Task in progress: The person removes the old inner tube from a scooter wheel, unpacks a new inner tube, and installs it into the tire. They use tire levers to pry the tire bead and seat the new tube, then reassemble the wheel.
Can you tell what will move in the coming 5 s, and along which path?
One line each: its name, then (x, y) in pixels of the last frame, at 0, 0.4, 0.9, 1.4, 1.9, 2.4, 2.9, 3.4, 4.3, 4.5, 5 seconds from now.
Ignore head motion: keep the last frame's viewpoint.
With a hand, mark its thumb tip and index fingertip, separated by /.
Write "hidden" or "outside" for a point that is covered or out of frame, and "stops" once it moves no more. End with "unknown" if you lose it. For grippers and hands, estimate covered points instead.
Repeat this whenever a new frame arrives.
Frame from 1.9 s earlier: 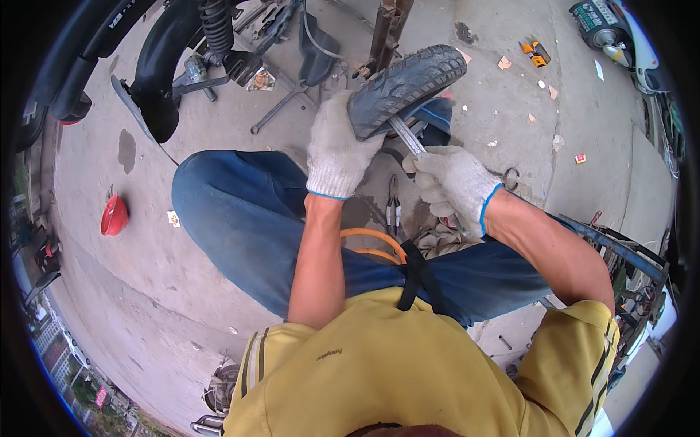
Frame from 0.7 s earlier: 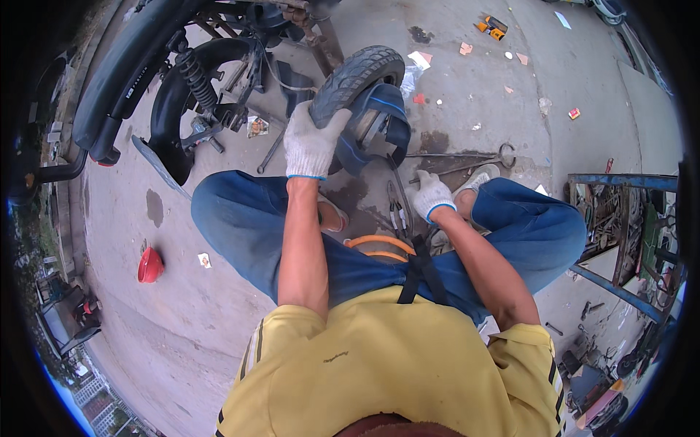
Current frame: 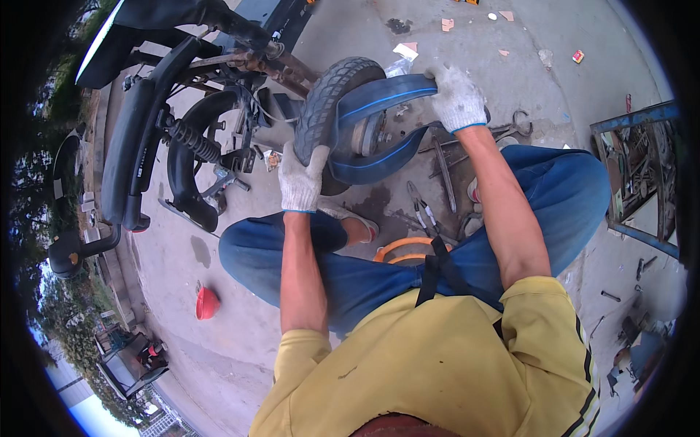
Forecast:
scooter wheel with black tire: (341, 120) (341, 123) (345, 117) (339, 119) (336, 121) (337, 119) (337, 122) (339, 121) (327, 123) (330, 123) (321, 125)
black inner tube with blue stripe: (385, 109) (369, 126) (382, 127) (384, 125) (387, 128) (384, 123) (379, 119) (376, 123) (384, 123) (391, 123) (383, 123)
left hand: (325, 145)/(304, 142) (330, 155)/(291, 135) (345, 170)/(342, 163) (337, 165)/(342, 157) (343, 158)/(343, 155) (343, 173)/(333, 166) (355, 197)/(354, 188) (308, 180)/(329, 168) (335, 204)/(343, 186) (340, 197)/(336, 182) (325, 195)/(320, 190)
right hand: (432, 91)/(427, 75) (408, 126)/(424, 116) (348, 191)/(337, 207) (336, 166)/(323, 166) (332, 170)/(320, 169) (332, 172)/(320, 168) (343, 180)/(339, 180) (341, 175)/(324, 186) (321, 179)/(313, 179) (327, 180)/(319, 176) (328, 180)/(322, 180)

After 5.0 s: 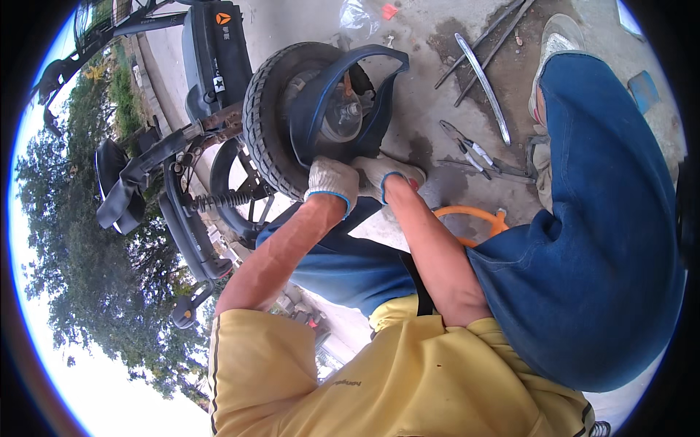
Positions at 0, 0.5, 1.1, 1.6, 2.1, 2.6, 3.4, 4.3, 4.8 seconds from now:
black inner tube with blue stripe: (345, 93) (348, 96) (345, 102) (347, 93) (352, 91) (353, 88) (372, 109) (374, 83) (359, 83)
left hand: (345, 185)/(340, 181) (383, 236)/(384, 224) (351, 178)/(349, 166) (358, 167)/(354, 155) (373, 181)/(360, 174) (362, 180)/(355, 156) (323, 82)/(317, 62) (360, 170)/(357, 167) (357, 160)/(352, 155)
right hand: (351, 161)/(349, 162) (357, 170)/(364, 172) (371, 152)/(367, 151) (358, 156)/(361, 148) (361, 153)/(361, 161) (393, 117)/(405, 106) (377, 151)/(395, 138) (366, 156)/(363, 145) (359, 157)/(363, 155)

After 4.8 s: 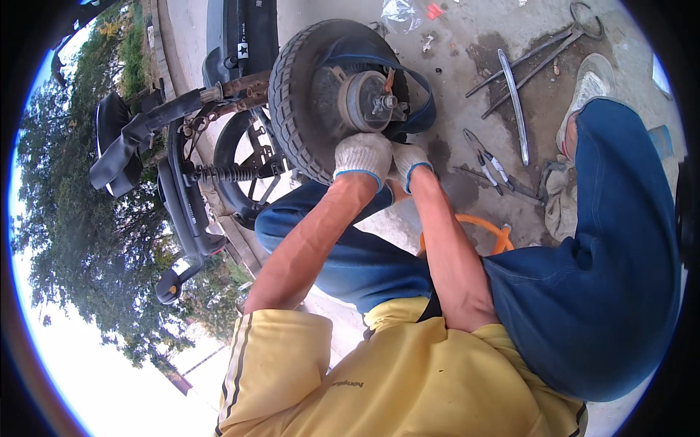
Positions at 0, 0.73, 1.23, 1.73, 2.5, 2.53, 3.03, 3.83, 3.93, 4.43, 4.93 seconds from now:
black inner tube with blue stripe: (394, 76) (390, 77) (403, 88) (400, 85) (399, 83) (400, 81) (397, 66) (393, 72) (395, 73) stops
left hand: (380, 153)/(375, 147) (382, 170)/(374, 154) (381, 171)/(379, 169) (389, 160)/(388, 154) (383, 156)/(380, 153) (384, 154)/(381, 151) (385, 159)/(382, 155) (391, 173)/(379, 164) (383, 176)/(371, 162) (328, 134)/(286, 131) (327, 124)/(286, 122)
right hand: (379, 150)/(382, 149) (411, 135)/(406, 133) (414, 128)/(427, 124) (408, 138)/(418, 135) (408, 134)/(409, 133) (405, 136)/(406, 134) (383, 145)/(391, 142) (383, 143)/(382, 147) (411, 128)/(409, 133) (430, 102)/(436, 105) (421, 95)/(432, 97)

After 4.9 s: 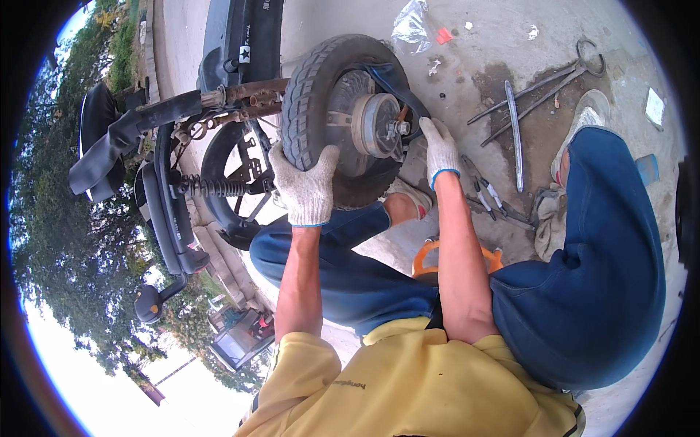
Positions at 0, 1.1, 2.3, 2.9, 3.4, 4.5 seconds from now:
black inner tube with blue stripe: (402, 96) (413, 126) (387, 172) (402, 135) (408, 132) (401, 151)
left hand: (336, 144)/(289, 138) (333, 90)/(290, 76) (378, 194)/(375, 189) (383, 187)/(380, 181) (382, 181)/(378, 175) (386, 198)/(381, 181)
right hand: (423, 120)/(431, 121) (411, 133)/(414, 126) (387, 163)/(387, 163) (375, 173)/(376, 162) (375, 163)/(374, 165) (406, 142)/(406, 138)

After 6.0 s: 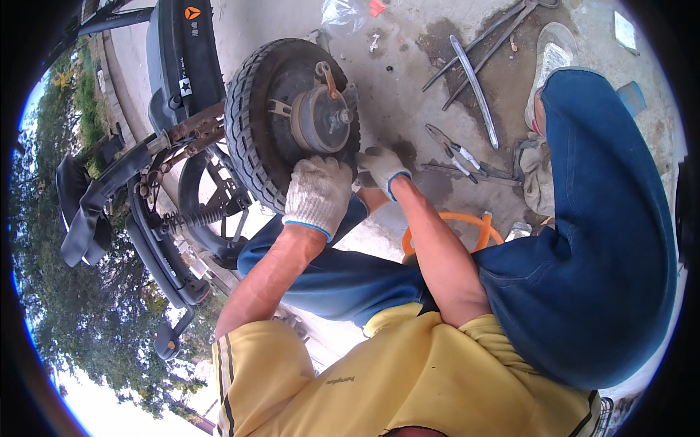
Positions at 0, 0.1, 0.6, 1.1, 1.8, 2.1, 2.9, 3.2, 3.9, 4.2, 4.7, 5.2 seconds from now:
scooter wheel with black tire: (293, 120) (293, 121) (293, 122) (293, 124) (292, 123) (292, 124) (291, 125) (290, 128) (300, 119) (297, 117) (293, 142) (286, 136)
black inner tube with blue stripe: (352, 169) (350, 166) (349, 152) hidden hidden hidden hidden hidden hidden hidden hidden hidden
left hand: (338, 181)/(334, 180) (338, 184)/(334, 183) (349, 181)/(345, 176) (340, 173)/(336, 172) (333, 192)/(324, 188) (344, 181)/(340, 177) (352, 188)/(346, 180) (348, 183)/(343, 177) (347, 203)/(309, 202) (333, 169)/(293, 170) (326, 181)/(308, 171) (324, 186)/(298, 174)
right hand: (361, 149)/(365, 150) (350, 157)/(344, 165) (337, 172)/(330, 166) (335, 175)/(332, 174) (356, 157)/(350, 163) (344, 163)/(339, 161) (339, 164)/(338, 166) (352, 147)/(363, 144) (338, 162)/(352, 180) (346, 141)/(373, 148) (286, 140)/(294, 98) (256, 105)/(271, 70)

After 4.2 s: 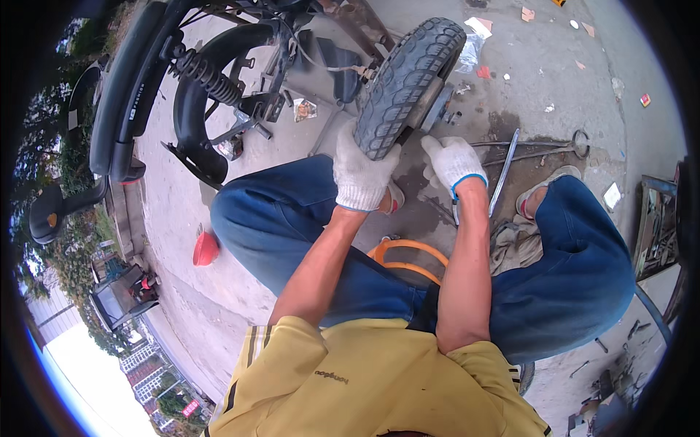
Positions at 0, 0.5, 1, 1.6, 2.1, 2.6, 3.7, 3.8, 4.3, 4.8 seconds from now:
silver tire lever: (504, 172) (504, 172) (504, 172) (504, 172) (504, 172) (504, 172) (504, 172) (504, 172) (512, 159) (503, 156)
left hand: (397, 148)/(354, 122) (395, 153)/(370, 133) (406, 154)/(374, 127) (386, 142)/(367, 131) (380, 110)/(390, 109) (388, 90)/(395, 97) (389, 93)/(394, 101) (382, 89)/(390, 97) (408, 157)/(365, 129) (399, 133)/(354, 110)
right hand: (427, 136)/(430, 157) (428, 95)/(446, 77) (451, 55)/(457, 48) (478, 25)/(467, 35) (467, 44)/(468, 45) (435, 84)/(440, 76) (429, 122)/(439, 114) (433, 110)/(442, 103) (500, 184)/(508, 184) (498, 175)/(505, 176)

